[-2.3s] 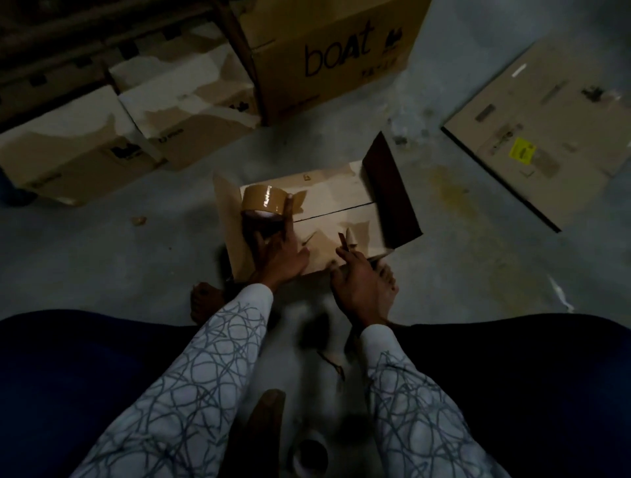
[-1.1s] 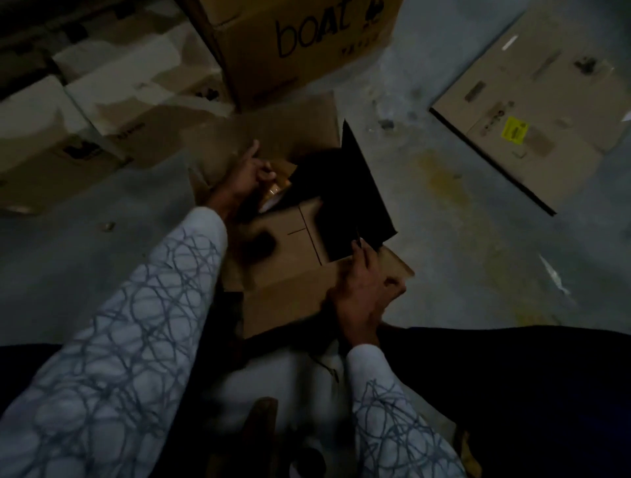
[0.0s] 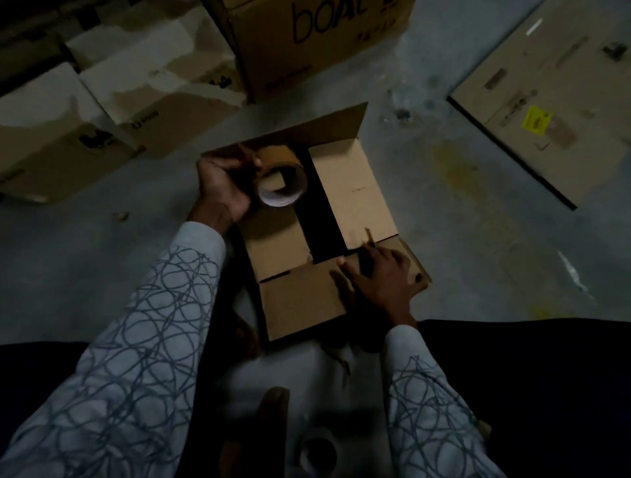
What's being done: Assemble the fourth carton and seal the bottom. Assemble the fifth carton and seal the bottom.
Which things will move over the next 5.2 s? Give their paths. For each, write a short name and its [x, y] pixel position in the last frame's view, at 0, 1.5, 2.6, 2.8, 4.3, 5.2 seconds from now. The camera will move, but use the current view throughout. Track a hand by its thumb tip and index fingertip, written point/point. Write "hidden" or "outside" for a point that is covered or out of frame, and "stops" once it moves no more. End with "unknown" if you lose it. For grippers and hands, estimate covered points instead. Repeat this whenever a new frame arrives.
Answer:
small carton with torn white flaps: [308, 229] [311, 219] [323, 318] [316, 289] [27, 149] outside
roll of brown packing tape: [279, 177] [274, 267] [250, 378] [202, 357] outside outside
small utility knife: [371, 241] [358, 240] [392, 381] [397, 302] hidden hidden
left hand: [240, 162]/[253, 157] [282, 249]/[277, 249] [244, 361]/[239, 343] [211, 336]/[198, 354] outside outside
right hand: [343, 258]/[364, 246] [337, 268]/[351, 240] [364, 404]/[358, 378] [366, 319]/[363, 302] [77, 144]/[140, 127] outside/[11, 46]

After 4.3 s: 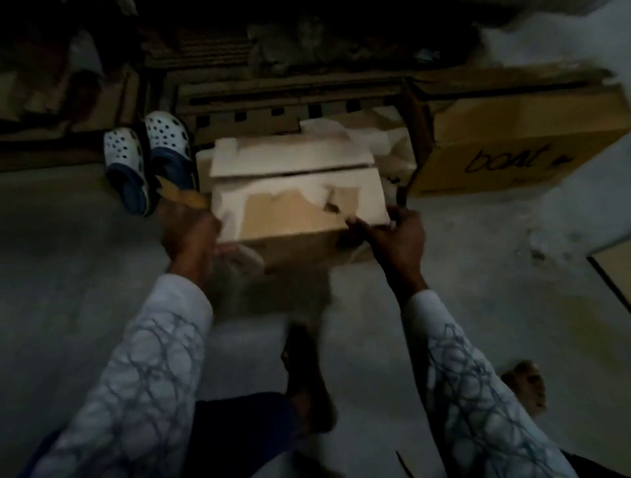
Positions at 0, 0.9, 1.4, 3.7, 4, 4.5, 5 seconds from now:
small carton with torn white flaps: [298, 202] [231, 129] stops
brown carton with yellow sticker: [613, 271] [613, 271] [613, 271] hidden outside outside outside
roll of brown packing tape: [185, 205] [146, 160] [253, 220] [541, 308] [509, 345] outside [370, 420]
small utility knife: hidden hidden [419, 228] hidden hidden hidden outside
left hand: [220, 221]/[209, 213] [170, 143]/[172, 144] [279, 211]/[283, 207] [566, 340]/[550, 305] [555, 380]/[539, 344] [414, 470]/[402, 446] [465, 470]/[407, 390]
right hand: [347, 217]/[373, 213] [273, 135]/[294, 127] [386, 243]/[399, 230] unknown

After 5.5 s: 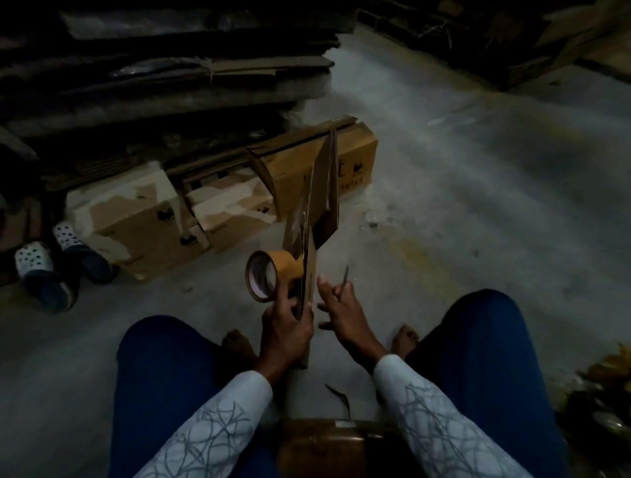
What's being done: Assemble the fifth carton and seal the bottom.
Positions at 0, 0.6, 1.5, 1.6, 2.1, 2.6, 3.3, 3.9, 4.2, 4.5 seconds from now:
brown carton with yellow sticker: [314, 237] [316, 257] [303, 270] [306, 264] [302, 270] [300, 271] [303, 269] [311, 273] [318, 270] [320, 267]
roll of brown packing tape: [272, 275] [268, 305] [235, 329] [224, 323] [200, 320] [202, 327] [204, 329] [208, 328] [224, 295] [247, 304]
small utility knife: [344, 280] [342, 272] hidden hidden hidden [315, 307] [280, 249] [302, 245] [304, 271] [324, 283]
left hand: [309, 301]/[281, 265] [322, 310]/[273, 290] [271, 321]/[241, 311] [258, 305]/[225, 304] [232, 302]/[207, 301] [230, 309]/[215, 316] [233, 305]/[219, 311] [237, 301]/[211, 306] [278, 294]/[244, 276] [293, 316]/[278, 286]
right hand: [317, 278]/[324, 289] [314, 282]/[330, 289] [330, 280]/[331, 292] [337, 280]/[334, 288] [318, 306]/[319, 309] [313, 337]/[315, 307] [279, 278]/[287, 260] [292, 264]/[309, 251] [306, 286]/[314, 262] [321, 311]/[323, 281]

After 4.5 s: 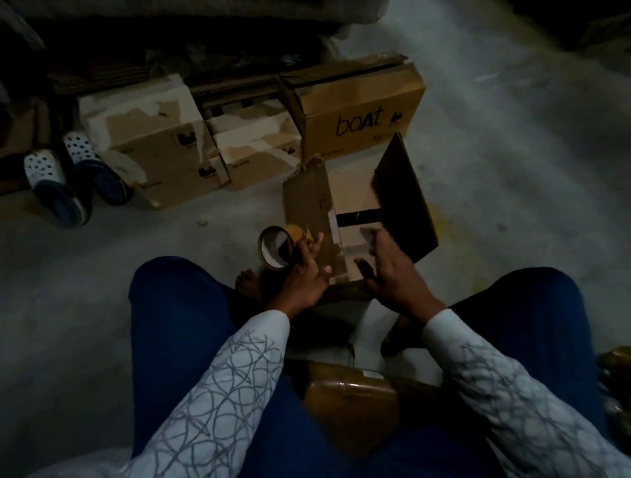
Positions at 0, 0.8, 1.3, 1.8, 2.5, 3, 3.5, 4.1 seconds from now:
brown carton with yellow sticker: [357, 219] [343, 227] stops
roll of brown packing tape: [281, 246] [290, 243] [298, 239] [345, 268] [359, 240] [360, 236] [352, 219] [341, 197]
small utility knife: [369, 237] [372, 252] [384, 244] [382, 238] [403, 230] [391, 226] [370, 203] [358, 177]
left hand: [328, 265]/[314, 233] [330, 277]/[316, 239] [324, 236]/[316, 241] [343, 237]/[334, 242] [362, 218]/[358, 226] [356, 211]/[349, 217] [337, 178]/[334, 183] [331, 154]/[319, 164]
right hand: [361, 264]/[367, 233] [360, 272]/[372, 260] [368, 263]/[381, 259] [362, 258]/[371, 251] [375, 229]/[389, 248] [360, 229]/[376, 241] [341, 206]/[362, 214] [330, 180]/[352, 189]

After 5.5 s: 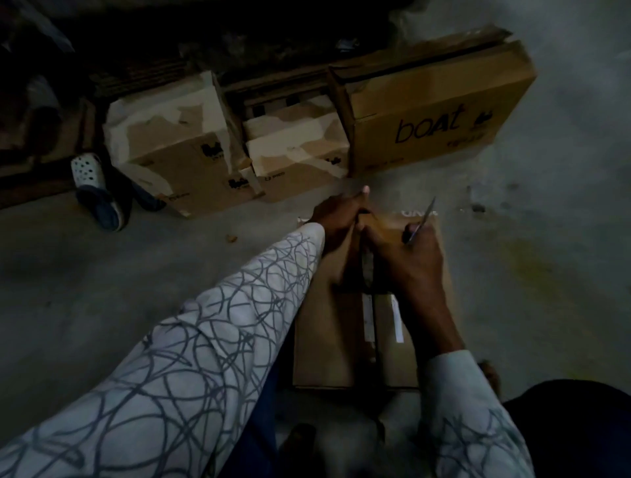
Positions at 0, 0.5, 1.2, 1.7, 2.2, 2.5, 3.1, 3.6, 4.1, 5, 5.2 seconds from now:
brown carton with yellow sticker: [373, 301] [371, 317] [376, 302] [372, 308] [367, 304] [365, 311] [364, 314] [364, 319] stops
roll of brown packing tape: [383, 241] [394, 212] [388, 157] [385, 161] [364, 266] [349, 309] [370, 278] [363, 336] outside [332, 462] [331, 458]
small utility knife: [421, 222] [461, 179] [438, 141] [436, 144] [410, 241] [381, 300] [416, 259] [397, 316] [392, 449] [377, 426] hidden
left hand: [376, 184]/[366, 217] [377, 191]/[371, 216] [368, 229]/[348, 210] [378, 241]/[349, 207] [356, 242]/[345, 214] [356, 239]/[357, 226] [352, 223]/[359, 226] [384, 231]/[376, 230] [380, 226]/[363, 232] [375, 274]/[375, 239] [369, 314]/[365, 273]
right hand: [364, 223]/[395, 231] [388, 186]/[434, 190] [387, 145]/[404, 134] [382, 153]/[400, 141] [366, 256]/[376, 259] [346, 305]/[359, 319] [374, 268]/[394, 285] [360, 318]/[374, 336] [357, 438]/[366, 462] [351, 414]/[356, 419] [350, 417]/[359, 430]

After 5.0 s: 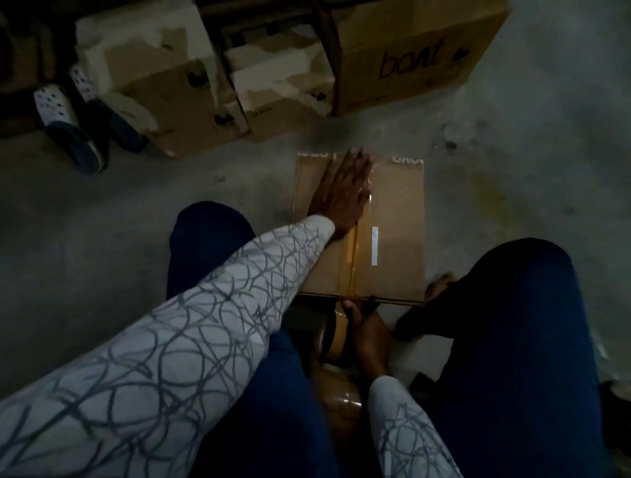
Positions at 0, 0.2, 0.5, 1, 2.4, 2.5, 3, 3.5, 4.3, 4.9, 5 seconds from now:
roll of brown packing tape: [335, 333] [333, 332] [336, 331] [351, 329] [343, 328] [342, 323] [338, 333] [338, 335] [315, 339] [301, 322] [304, 325]
small utility knife: [369, 306] hidden hidden hidden [374, 307] [365, 313] [358, 310] [363, 314] [367, 298] [370, 284] [365, 280]
left hand: [367, 188]/[367, 159] [363, 220]/[359, 187] [356, 271]/[354, 233] [338, 299]/[360, 259] [357, 316]/[345, 312] [356, 314]/[345, 310] [350, 320]/[352, 320] [350, 321]/[344, 315] [315, 300]/[324, 307] [286, 276]/[297, 293] [294, 277]/[303, 294]
right hand: [350, 297]/[352, 305] [349, 300]/[354, 313] [347, 301]/[353, 319] [357, 295]/[355, 318] [382, 316]/[381, 301] [370, 323]/[366, 309] [371, 327]/[364, 318] [371, 320]/[367, 319] [372, 330]/[383, 323] [377, 309]/[355, 286] [371, 308]/[358, 284]

